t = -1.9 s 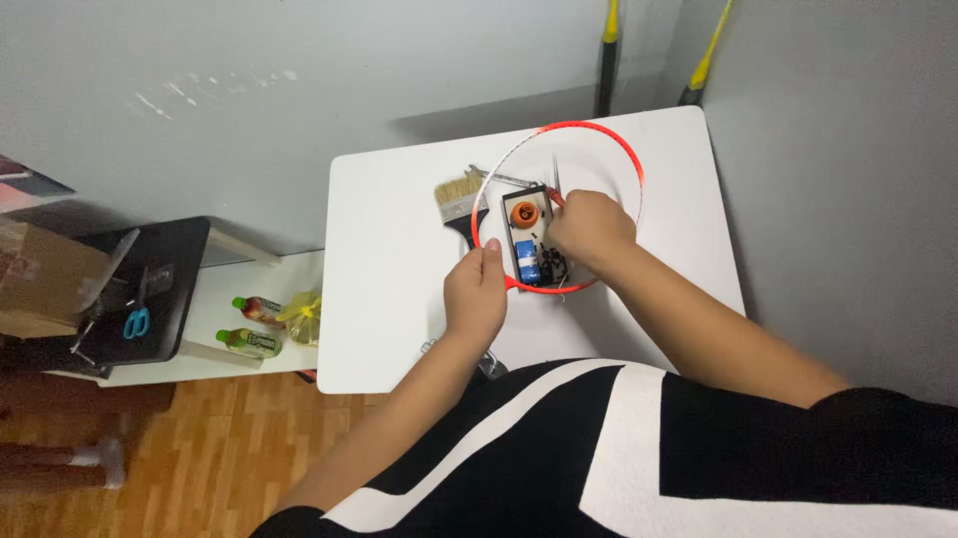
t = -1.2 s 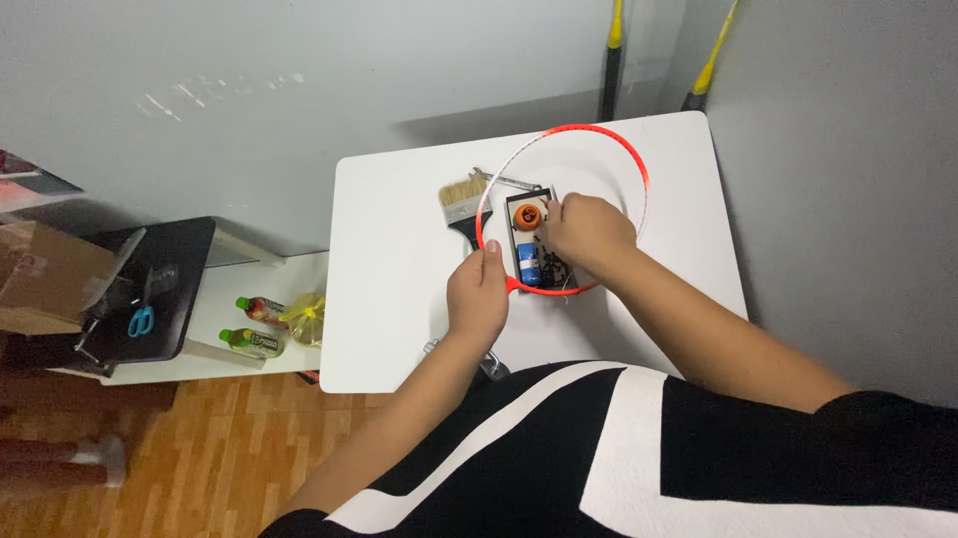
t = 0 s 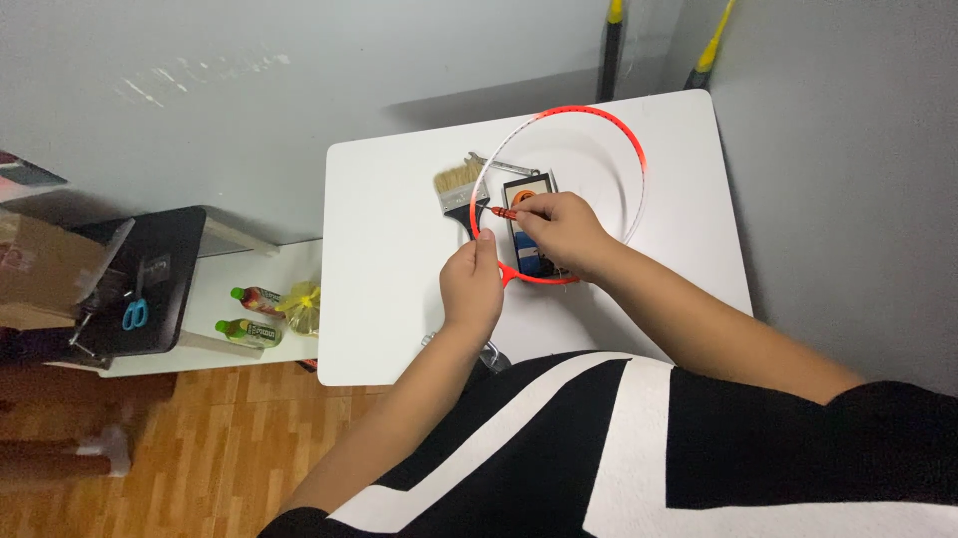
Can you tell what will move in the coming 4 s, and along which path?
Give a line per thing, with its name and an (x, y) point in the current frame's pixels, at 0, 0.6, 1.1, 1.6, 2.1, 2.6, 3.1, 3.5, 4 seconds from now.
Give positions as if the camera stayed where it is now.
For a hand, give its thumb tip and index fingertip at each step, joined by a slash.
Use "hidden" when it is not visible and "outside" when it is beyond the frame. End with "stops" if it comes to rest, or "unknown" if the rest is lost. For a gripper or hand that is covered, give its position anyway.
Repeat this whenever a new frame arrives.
red craft knife: (518, 215) (515, 221) (510, 222) (509, 220) (510, 216) (516, 225) (543, 291) stops
left hand: (486, 232)/(493, 272) (487, 231)/(494, 271) (489, 232)/(497, 270) (490, 232)/(497, 270) (489, 230)/(498, 271) (488, 289)/(495, 294) stops
right hand: (520, 217)/(511, 220) (516, 228)/(501, 211) (515, 221)/(503, 213) (515, 224)/(506, 224) (514, 223)/(509, 225) (523, 225)/(517, 220) (545, 285)/(539, 300) (542, 300)/(530, 312) (542, 296)/(528, 311)

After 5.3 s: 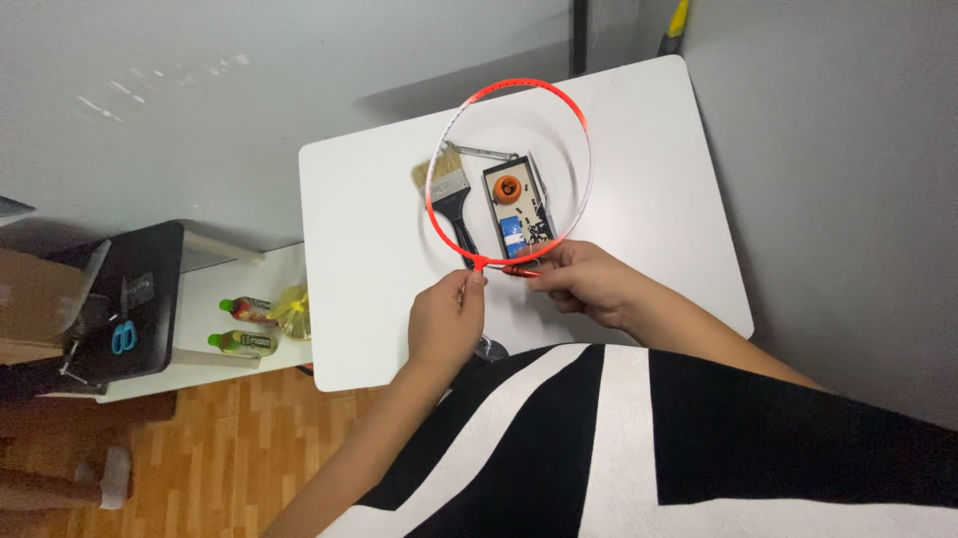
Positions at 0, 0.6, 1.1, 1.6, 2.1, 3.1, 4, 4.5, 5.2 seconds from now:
red and white unstrung badminton racket: (479, 262) (480, 261) (479, 260) (479, 260) (477, 259) (478, 262) (475, 261) (473, 261) (458, 265)
red craft knife: (531, 273) (529, 272) (524, 269) (524, 271) (519, 271) (515, 287) (512, 288) (512, 290) (487, 283)
left hand: (477, 275)/(481, 284) (479, 273)/(483, 284) (478, 273)/(481, 284) (476, 273)/(481, 283) (477, 272)/(481, 284) (476, 272)/(479, 286) (472, 272)/(475, 285) (469, 273)/(474, 282) (483, 295)/(488, 298)
right hand: (531, 283)/(522, 272) (530, 265)/(529, 269) (520, 265)/(518, 264) (518, 271)/(515, 264) (516, 268)/(510, 273) (516, 277)/(526, 295) (508, 274)/(503, 286) (510, 274)/(507, 301) (493, 286)/(494, 304)

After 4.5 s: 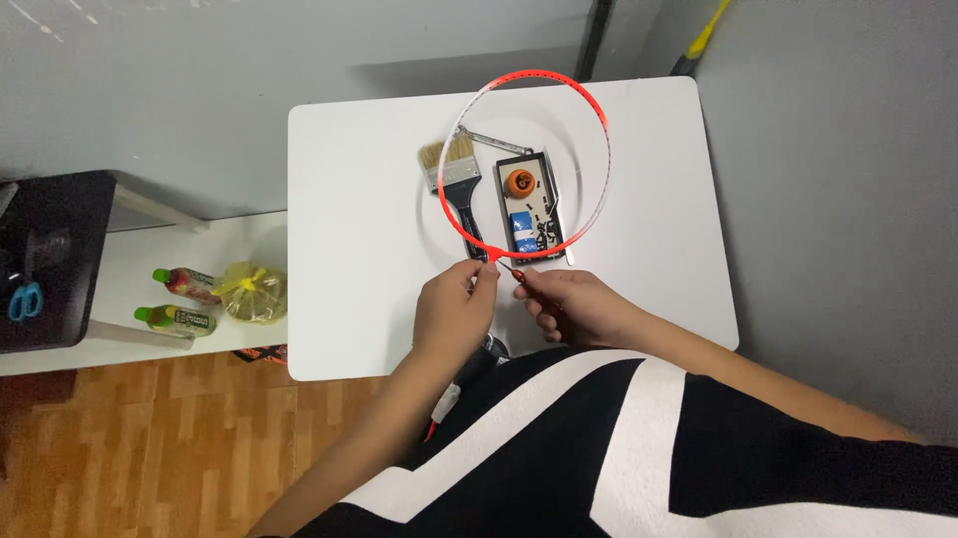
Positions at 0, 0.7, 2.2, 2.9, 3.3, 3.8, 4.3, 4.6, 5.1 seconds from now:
red craft knife: (528, 287) (519, 277) (467, 293) (465, 295) (458, 291) (461, 290) (467, 296) (467, 295) (454, 306)
left hand: (492, 265)/(490, 275) (523, 288)/(518, 292) (471, 306)/(448, 338) (467, 302)/(445, 336) (460, 304)/(446, 331) (466, 305)/(448, 335) (473, 307)/(453, 338) (467, 305)/(453, 336) (471, 305)/(449, 323)
right hand: (528, 271)/(521, 298) (522, 280)/(517, 299) (516, 297)/(498, 301) (514, 296)/(496, 304) (514, 291)/(495, 304) (513, 293)/(494, 304) (499, 318)/(466, 293) (500, 319)/(474, 310) (499, 322)/(467, 271)

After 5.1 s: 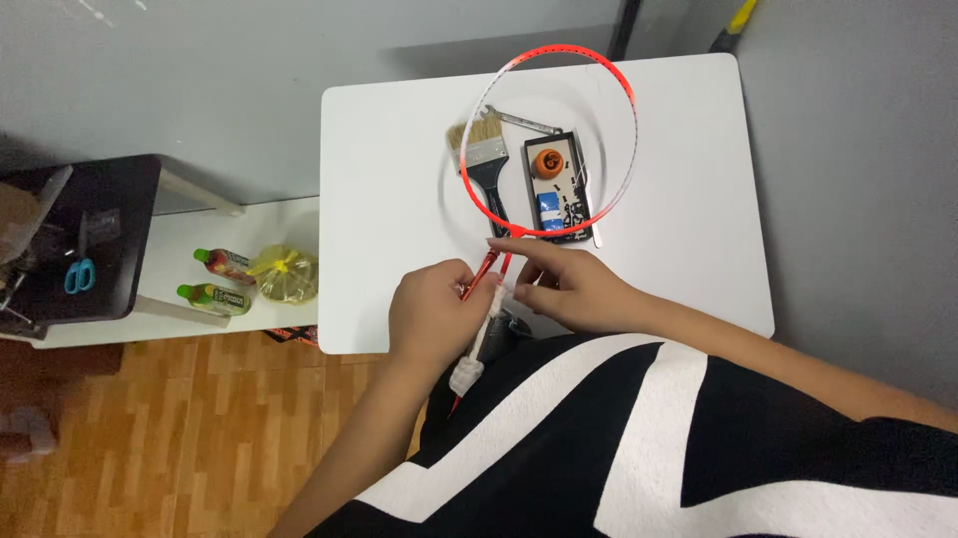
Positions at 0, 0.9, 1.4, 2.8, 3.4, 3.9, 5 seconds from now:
red craft knife: (477, 278) (569, 244) (552, 249) (523, 257) stops
left hand: (493, 277)/(472, 295) (511, 295)/(497, 300) (507, 298)/(500, 302) (504, 295)/(498, 309) (508, 292)/(502, 306) stops
right hand: (521, 295)/(491, 244) (548, 244)/(541, 257) (543, 240)/(526, 263) (524, 232)/(549, 253) (517, 253)/(517, 244) (521, 250)/(517, 222) (526, 246)/(519, 242)

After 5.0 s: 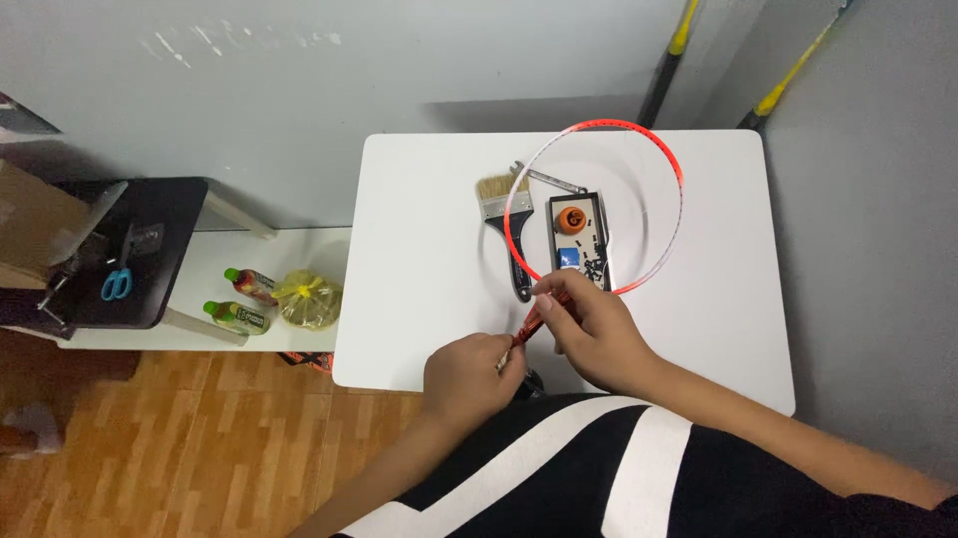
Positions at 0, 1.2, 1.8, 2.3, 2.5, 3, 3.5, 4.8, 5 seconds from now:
red and white unstrung badminton racket: (545, 288) (542, 284) (543, 286) (544, 287) (545, 288) (545, 286) (547, 288) (560, 289) (585, 295)
red craft knife: (537, 317) (537, 318) (539, 317) (540, 317) (539, 318) (540, 317) (538, 314) (599, 264) (609, 252)
right hand: (541, 302)/(534, 296) (538, 307)/(532, 273) (540, 312)/(536, 273) (537, 312)/(536, 277) (538, 314)/(535, 277) (539, 306)/(533, 266) (536, 309)/(532, 283) (602, 257)/(614, 216) (612, 243)/(618, 205)

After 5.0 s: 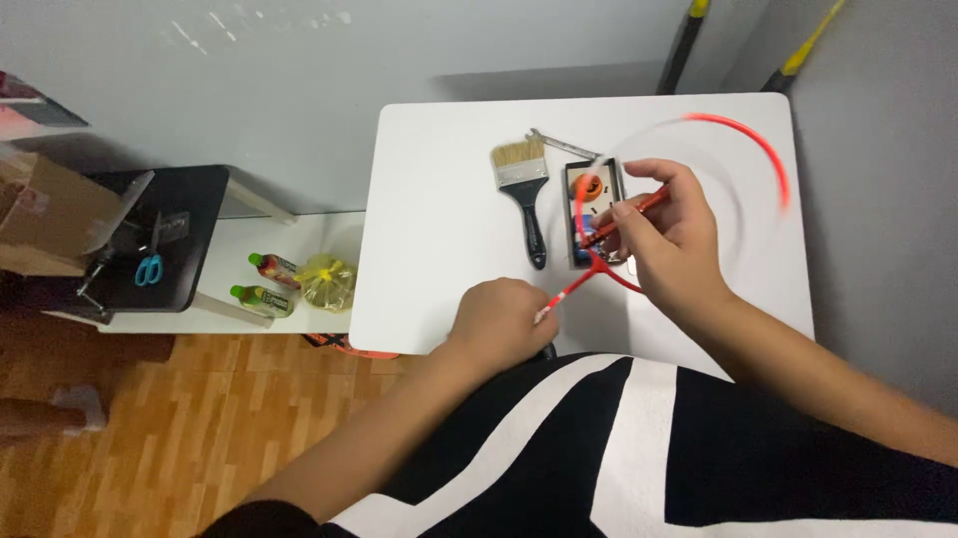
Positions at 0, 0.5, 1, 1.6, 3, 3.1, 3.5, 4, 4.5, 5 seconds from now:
red and white unstrung badminton racket: (597, 266) (603, 306) (582, 351) (589, 447) (577, 437) (581, 438) (572, 426) (582, 430) (590, 431) (593, 417)
red craft knife: (620, 220) (586, 267) (581, 306) (605, 332) (529, 277) (530, 278) stops
left hand: (551, 316)/(533, 322) (536, 327)/(514, 316) (509, 295)/(483, 306) (469, 198)/(450, 215) (472, 257)/(444, 267) (473, 260)/(444, 268) (444, 261)/(438, 268) (470, 240)/(470, 246) (493, 300)/(491, 297) (482, 315)/(467, 302)
right hand: (623, 210)/(630, 172) (579, 241)/(577, 209) (584, 271)/(591, 250) (608, 312)/(651, 292) (539, 232)/(549, 230) (547, 230)/(555, 230) (558, 233)/(568, 234) (558, 237)/(569, 236) (556, 240)/(559, 243) (560, 239)/(562, 244)

